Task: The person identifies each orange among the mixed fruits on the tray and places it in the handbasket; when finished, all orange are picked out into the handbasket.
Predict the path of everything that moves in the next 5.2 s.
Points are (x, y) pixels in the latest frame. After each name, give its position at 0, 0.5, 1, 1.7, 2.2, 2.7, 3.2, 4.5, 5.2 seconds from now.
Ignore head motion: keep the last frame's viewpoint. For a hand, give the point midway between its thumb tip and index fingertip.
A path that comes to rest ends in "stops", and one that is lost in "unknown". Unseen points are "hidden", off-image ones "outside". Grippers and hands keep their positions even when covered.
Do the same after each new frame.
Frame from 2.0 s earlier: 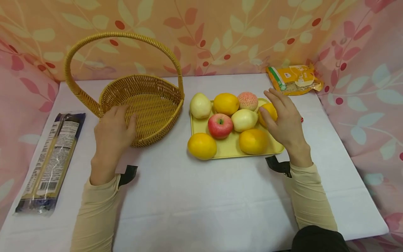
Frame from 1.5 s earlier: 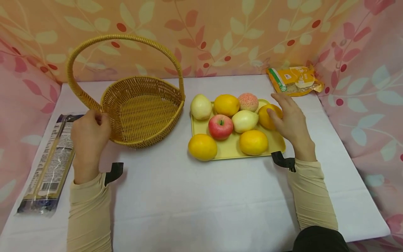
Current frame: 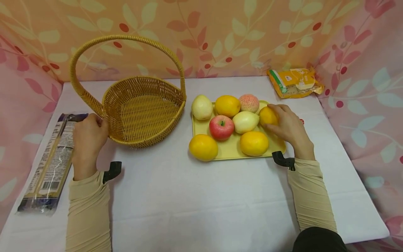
orange: (269, 117) (272, 111) (262, 96) (204, 91) (175, 94) (159, 100) (156, 103) (163, 107) (163, 104)
right hand: (267, 115) (271, 108) (260, 95) (201, 90) (171, 97) (155, 102) (153, 104) (160, 103) (162, 102)

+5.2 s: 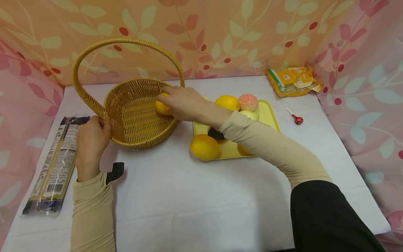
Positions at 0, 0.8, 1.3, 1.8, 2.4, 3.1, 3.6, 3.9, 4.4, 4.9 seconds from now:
orange: (228, 104) (228, 104) (223, 106) (223, 106) (223, 106) (215, 94) (190, 94) (172, 97) (148, 108) (143, 118)
right hand: (162, 103) (223, 87) (222, 104) (222, 106) (223, 106) (213, 93) (186, 94) (169, 100) (144, 110) (139, 118)

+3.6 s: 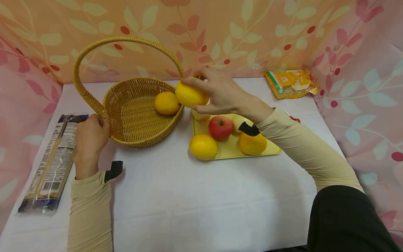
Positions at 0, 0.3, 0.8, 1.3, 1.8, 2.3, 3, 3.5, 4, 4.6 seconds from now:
orange: (191, 93) (174, 96) (148, 106) (143, 117) (147, 123) (150, 124) (151, 123) (155, 121) stops
right hand: (187, 94) (169, 99) (145, 108) (139, 117) (143, 123) (148, 123) (150, 120) (168, 117) (198, 130) (201, 149)

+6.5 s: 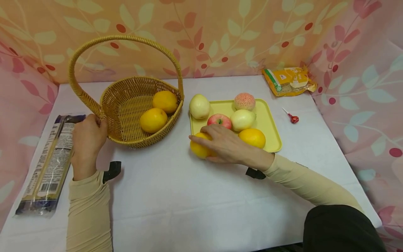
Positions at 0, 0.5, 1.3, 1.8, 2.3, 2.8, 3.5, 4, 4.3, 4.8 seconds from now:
orange: (201, 145) (195, 132) (181, 108) (172, 102) (158, 98) (151, 96) (136, 90) (132, 91) (135, 93) (136, 98)
right hand: (198, 148) (192, 136) (175, 110) (168, 104) (154, 100) (143, 101) (131, 91) (126, 91) (127, 93) (131, 96)

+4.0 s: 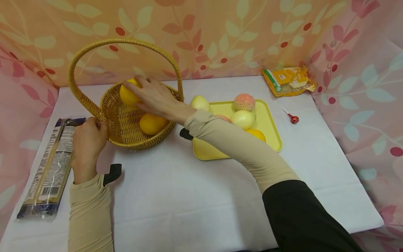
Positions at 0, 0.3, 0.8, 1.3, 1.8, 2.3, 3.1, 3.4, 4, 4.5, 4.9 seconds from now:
orange: (132, 93) (134, 96) (136, 101) (136, 106) stops
orange: (256, 135) (256, 135) (256, 135) (256, 135) (256, 135) (256, 135) (256, 135) (256, 135) (256, 135) (250, 142) (249, 143)
right hand: (126, 93) (127, 96) (131, 99) (134, 101) (134, 102) (134, 105) (187, 118) (221, 123) (247, 140) (248, 147) (249, 148)

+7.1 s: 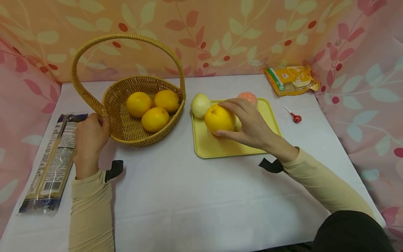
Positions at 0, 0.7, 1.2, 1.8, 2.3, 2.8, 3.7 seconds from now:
orange: (220, 120) (195, 109) (179, 108) (157, 111) (136, 114) (124, 121) (126, 128)
right hand: (218, 120) (192, 108) (173, 107) (153, 109) (128, 115) (118, 121) (122, 130)

